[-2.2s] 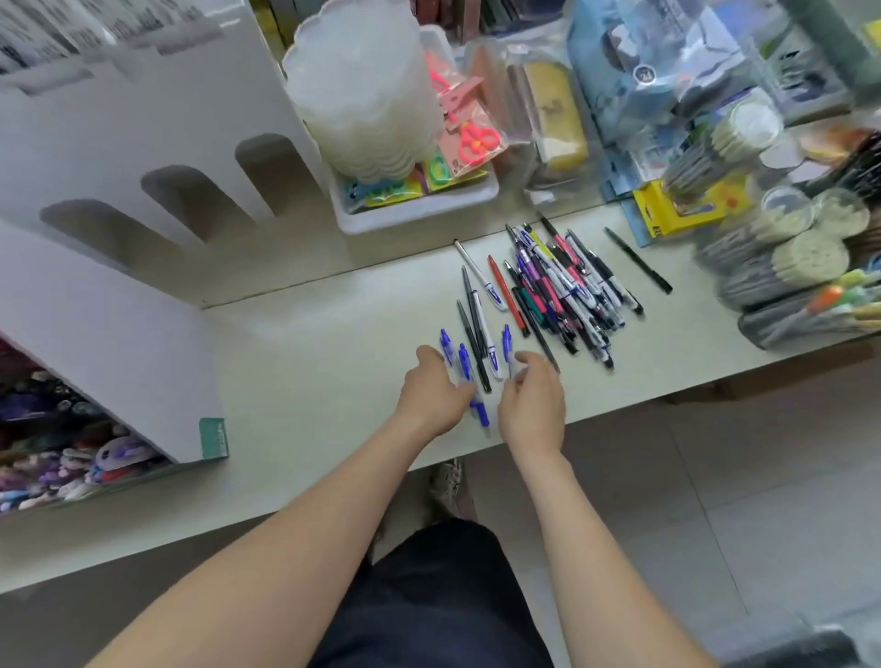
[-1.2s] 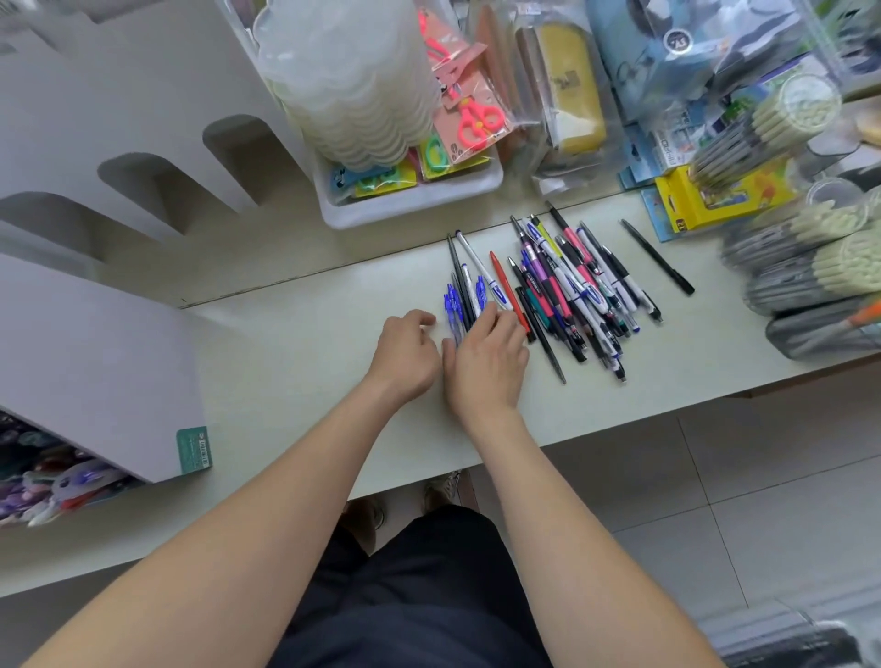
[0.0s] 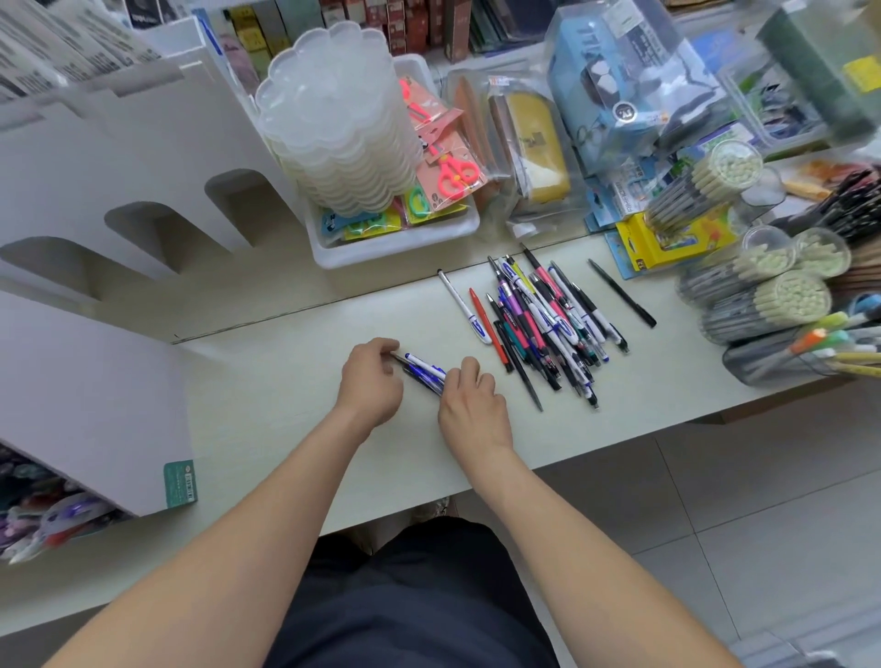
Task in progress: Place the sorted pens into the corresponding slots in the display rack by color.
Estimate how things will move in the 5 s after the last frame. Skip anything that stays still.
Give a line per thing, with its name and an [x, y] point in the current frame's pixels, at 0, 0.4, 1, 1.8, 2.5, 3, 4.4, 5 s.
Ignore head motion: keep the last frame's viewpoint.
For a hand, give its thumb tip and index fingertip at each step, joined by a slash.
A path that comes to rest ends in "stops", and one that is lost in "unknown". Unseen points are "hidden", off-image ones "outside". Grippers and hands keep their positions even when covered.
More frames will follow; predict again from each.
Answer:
bunch of blue pens: [424, 376] [439, 373] [402, 377] [379, 413] [406, 424] [405, 428] [233, 378] outside
bunch of black pens: [406, 365] [430, 378] [380, 356] [346, 353] [373, 370] [369, 374] [154, 345] outside
red pen: [489, 328] [489, 328] [489, 328] [478, 308] [461, 315] [459, 313] [191, 293] outside
teal pen: [512, 340] [512, 340] [512, 340] hidden hidden hidden [256, 346] [9, 413]
white pen with blue clip: [425, 366] [443, 366] [408, 369] [389, 405] [412, 419] [410, 423] hidden hidden
white pen with blue clip: [464, 307] [464, 307] [464, 307] [464, 307] [462, 336] [462, 333] hidden hidden
left hand: [377, 380]/[392, 346] [415, 392]/[417, 397] [432, 357]/[441, 375] [388, 344]/[387, 371] [419, 377]/[416, 380] [417, 381]/[415, 384] [231, 313]/[262, 340] outside
right hand: [463, 411]/[460, 405] [461, 409]/[461, 407] [405, 412]/[418, 380] [485, 350]/[483, 339] [464, 371]/[495, 329] [483, 356]/[491, 338] [256, 369]/[258, 278] [35, 410]/outside

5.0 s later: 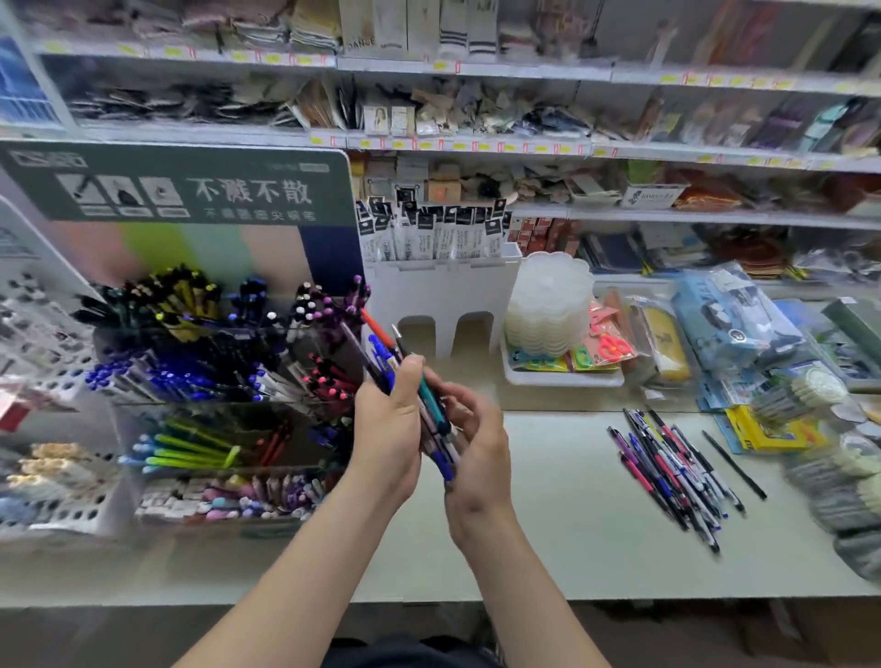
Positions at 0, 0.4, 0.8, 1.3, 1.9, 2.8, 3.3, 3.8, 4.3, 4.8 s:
bunch of blue pens: [406, 399] [340, 400] [317, 473] [294, 464] [345, 449] [325, 424] [172, 385] [188, 395] [130, 389] [152, 371]
bunch of black pens: [374, 365] [297, 392] [263, 470] [258, 448] [427, 398] [377, 400] [271, 417] [189, 401] [213, 367] [143, 336]
red pen: [381, 335] [340, 344] [351, 360] [364, 381] [380, 407] [260, 360] [188, 332] [151, 343] [118, 353] [123, 347]
teal pen: [429, 404] [351, 463] [340, 480] [324, 503] [305, 533] [283, 502] [180, 474] hidden hidden hidden
white pen with blue clip: hidden hidden hidden hidden [363, 425] [260, 392] [198, 373] [169, 384] [142, 394] [164, 382]
left hand: [421, 362]/[423, 373] [374, 409]/[373, 408] [331, 495]/[331, 495] [308, 483]/[307, 478] [375, 460]/[370, 471] [346, 438]/[347, 457] [230, 378]/[229, 405] [229, 417]/[212, 437] [171, 400]/[165, 409] [186, 406]/[180, 394]
right hand: [470, 402]/[434, 397] [384, 424]/[359, 407] [333, 416]/[343, 416] [297, 424]/[301, 413] [507, 350]/[485, 349] [371, 386]/[366, 389] [313, 384]/[319, 398] [264, 394]/[238, 396] [279, 342]/[269, 379] [208, 327]/[216, 365]

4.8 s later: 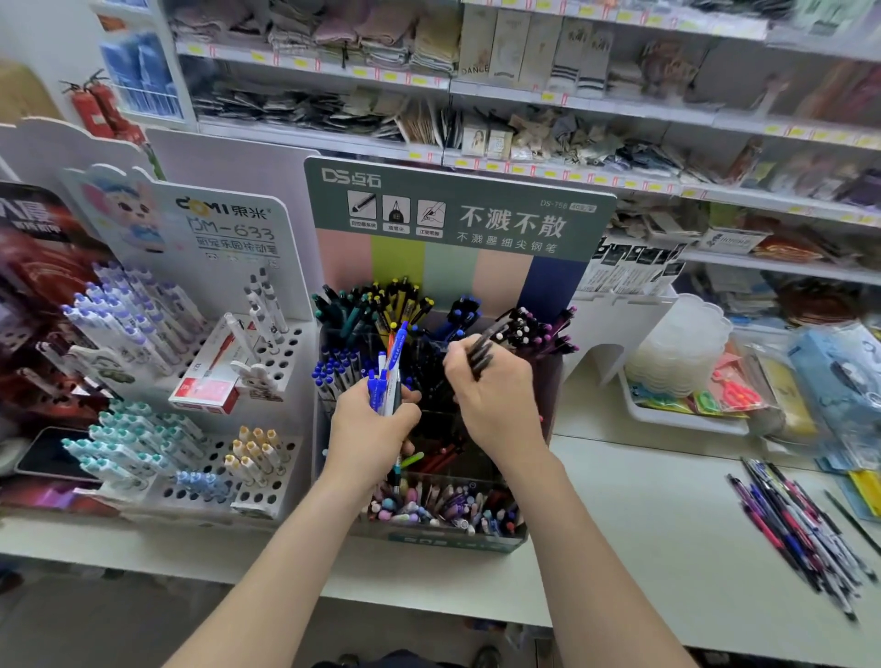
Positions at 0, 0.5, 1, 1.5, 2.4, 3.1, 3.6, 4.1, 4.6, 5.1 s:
bunch of blue pens: [383, 375] [369, 375] [369, 364] [424, 415] [475, 448] [450, 418] [426, 403] [407, 364] [381, 376] [369, 353]
bunch of black pens: [480, 354] [432, 375] stops
red pen: [384, 352] [392, 347] [401, 342] [466, 381] hidden hidden hidden [334, 348] [371, 366] [357, 363]
teal pen: hidden [388, 459] [388, 428] [397, 496] [399, 522] hidden hidden hidden hidden hidden
white pen with blue clip: [392, 386] [383, 384] [393, 355] [434, 418] hidden hidden hidden [318, 368] [354, 377] [341, 375]
left hand: [409, 411]/[406, 400] [408, 389]/[399, 391] [392, 354]/[418, 375] [453, 444]/[444, 451] [476, 483]/[474, 440] [442, 437]/[441, 441] [431, 428]/[429, 434] [343, 370]/[354, 406] [367, 395]/[369, 390] [363, 389]/[353, 401]
right hand: [459, 343]/[461, 379] [420, 379]/[426, 373] [425, 385]/[427, 367] [438, 368]/[431, 363] [455, 455]/[453, 430] [471, 400]/[471, 389] [462, 388]/[450, 389] [459, 368]/[454, 358] [425, 370]/[420, 370] [427, 362]/[409, 349]

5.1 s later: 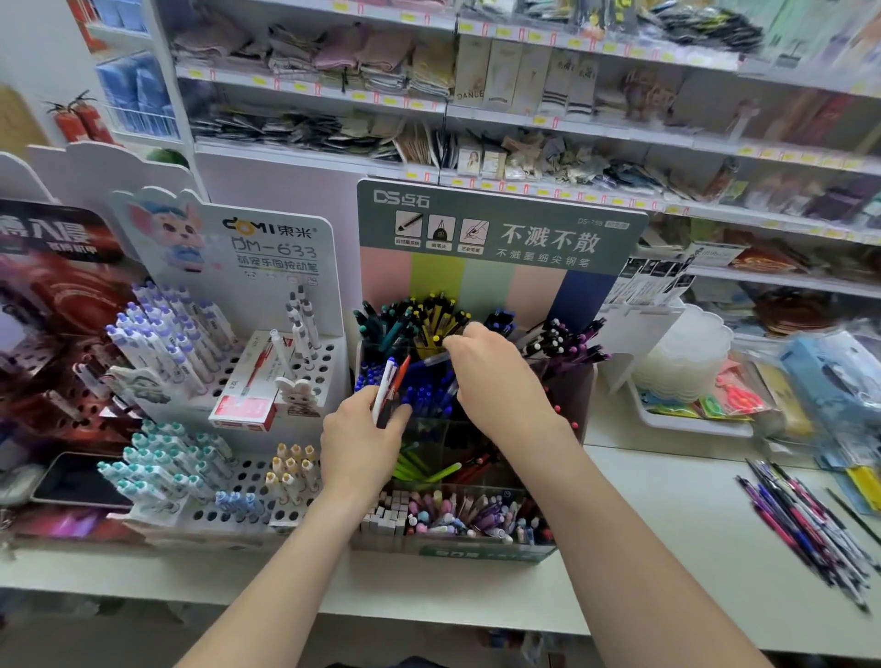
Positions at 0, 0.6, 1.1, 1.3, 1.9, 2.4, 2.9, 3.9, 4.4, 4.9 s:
bunch of blue pens: [440, 364] [436, 380] [413, 389] [416, 382] [427, 399] stops
red pen: [399, 376] [400, 370] [391, 359] [389, 361] [392, 358] [388, 364] [448, 345] [419, 334] [422, 340] [428, 357]
white pen with blue clip: [384, 388] [379, 386] [371, 376] [369, 376] [372, 372] [367, 378] [419, 343] [393, 333] [399, 340] [407, 349]
white pen with blue clip: hidden hidden [378, 376] [377, 375] [381, 370] [378, 376] [430, 345] [403, 333] [411, 338] [418, 348]
left hand: [406, 401]/[397, 414] [396, 399]/[396, 389] [394, 384]/[398, 397] [389, 388]/[397, 389] [394, 380]/[401, 370] [385, 388]/[399, 385] [450, 366]/[441, 358] [414, 348]/[410, 349] [415, 350]/[412, 359] [419, 373]/[417, 382]
right hand: [469, 373]/[452, 361] [465, 373]/[465, 371] [432, 383]/[414, 357] [427, 381]/[425, 354] [432, 360]/[445, 339] [410, 476]/[403, 457] [493, 376]/[495, 364] [446, 356]/[447, 349] [437, 355]/[436, 358] [417, 403]/[438, 368]

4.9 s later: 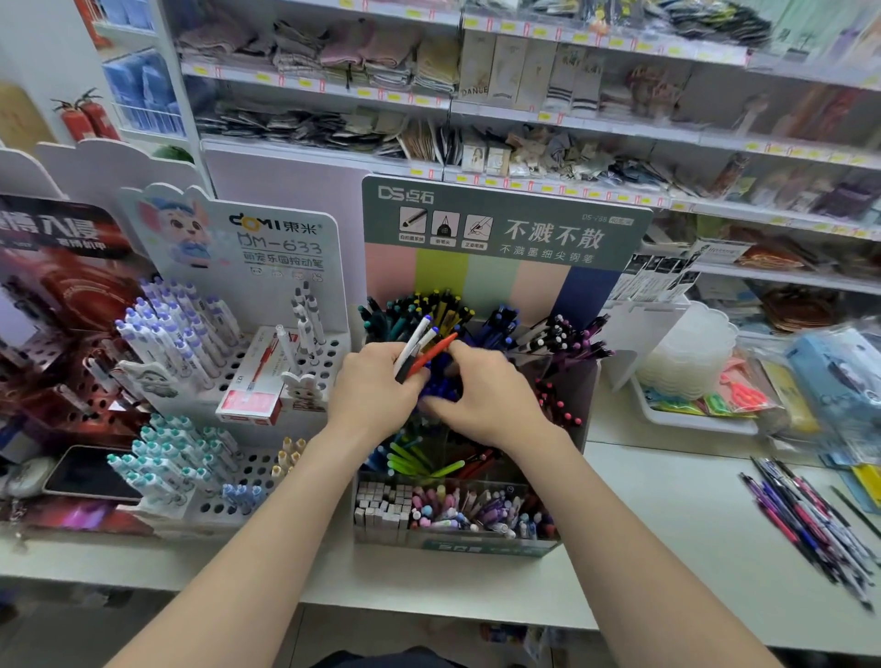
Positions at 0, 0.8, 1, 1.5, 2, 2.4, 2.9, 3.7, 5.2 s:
red pen: [432, 353] [421, 354] [432, 361] [434, 367] [473, 385] [521, 387] [508, 453] hidden [481, 456]
teal pen: hidden hidden hidden hidden hidden hidden [409, 489] [424, 464] [394, 313]
white pen with blue clip: [412, 344] [400, 362] [410, 359] [414, 362] [418, 375] [422, 384] [431, 424] [427, 402] [372, 375]
white pen with blue clip: [423, 343] [410, 358] [420, 357] [422, 360] [424, 375] [428, 384] [438, 424] [438, 403] [385, 373]
left hand: [423, 368]/[422, 377] [419, 367]/[417, 368] [421, 373]/[425, 372] [422, 375]/[422, 383] [456, 397]/[451, 401] [453, 395]/[450, 411] [415, 456]/[439, 450] [432, 433]/[441, 419] [365, 384]/[370, 388]
right hand: [421, 398]/[442, 363] [446, 374]/[451, 350] [454, 373]/[452, 360] [444, 365]/[456, 377] [509, 347]/[478, 361] [512, 387]/[508, 369] [531, 465]/[513, 464] [488, 428]/[473, 423] [394, 300]/[385, 273]

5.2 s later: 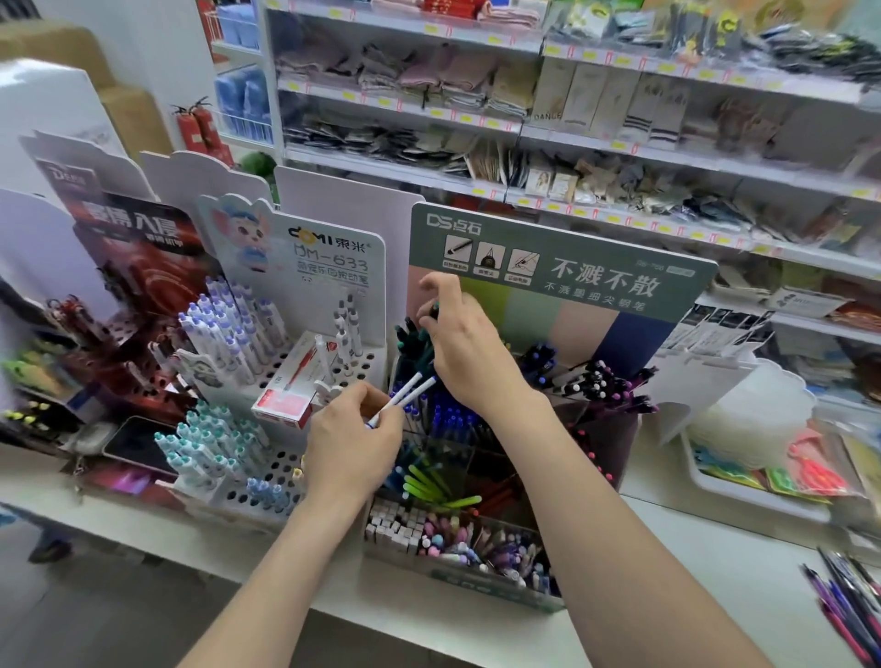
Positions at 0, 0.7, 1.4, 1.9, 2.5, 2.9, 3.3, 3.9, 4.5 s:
white pen with blue clip: [398, 397] [402, 400] [428, 448] [606, 425] [598, 434] [550, 407] [557, 437] [546, 441] [537, 444]
white pen with blue clip: [410, 397] [413, 402] [429, 457] [627, 433] [623, 441] [557, 418] [562, 449] [553, 450] [545, 451]
left hand: [390, 405]/[393, 410] [392, 406]/[404, 394] [423, 420]/[420, 429] [515, 475]/[517, 447] [558, 458]/[570, 462] [518, 408]/[513, 419] [552, 425]/[534, 427] [544, 479]/[552, 438] [695, 616]/[700, 624]
right hand: [430, 325]/[424, 298] [426, 317]/[426, 314] [445, 467]/[436, 416] [604, 415]/[590, 446] [585, 424]/[566, 453] [628, 441]/[632, 424] [612, 465]/[602, 441] [617, 500]/[609, 474] [738, 589]/[725, 576]

